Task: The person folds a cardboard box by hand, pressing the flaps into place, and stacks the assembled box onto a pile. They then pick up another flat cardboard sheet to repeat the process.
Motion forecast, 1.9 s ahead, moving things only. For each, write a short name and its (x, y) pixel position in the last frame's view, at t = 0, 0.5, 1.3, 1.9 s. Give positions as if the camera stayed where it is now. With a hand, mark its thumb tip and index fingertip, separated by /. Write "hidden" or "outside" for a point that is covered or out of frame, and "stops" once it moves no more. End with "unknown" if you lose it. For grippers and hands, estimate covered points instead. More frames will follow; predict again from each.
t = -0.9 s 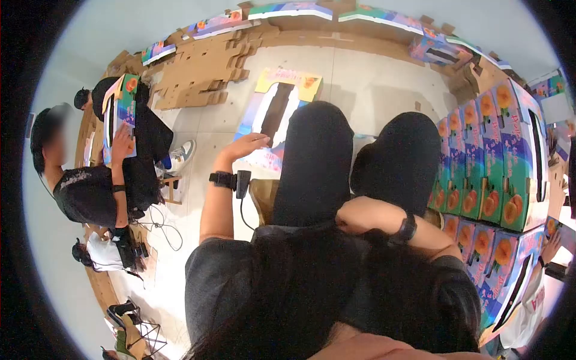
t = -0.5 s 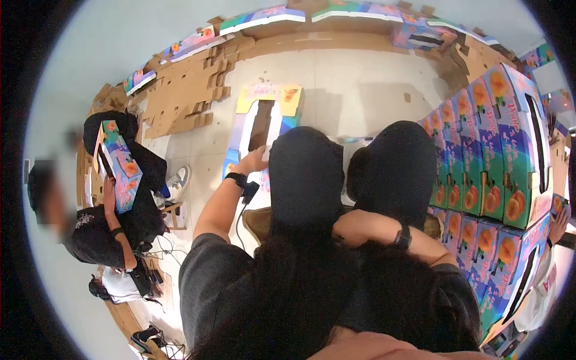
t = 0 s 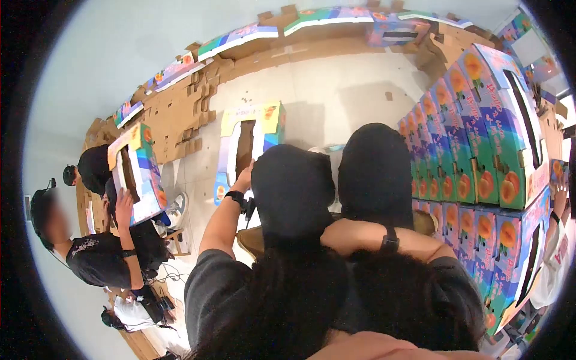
colorful peach-print cardboard box: (247, 148) (225, 142) (336, 220) (350, 193)
left hand: (258, 166)/(254, 166) (212, 147)/(216, 158) (300, 221)/(283, 228) (323, 227)/(307, 235)
right hand: (336, 250)/(335, 248) (328, 259)/(336, 249) (412, 301)/(427, 308) (377, 231)/(393, 228)

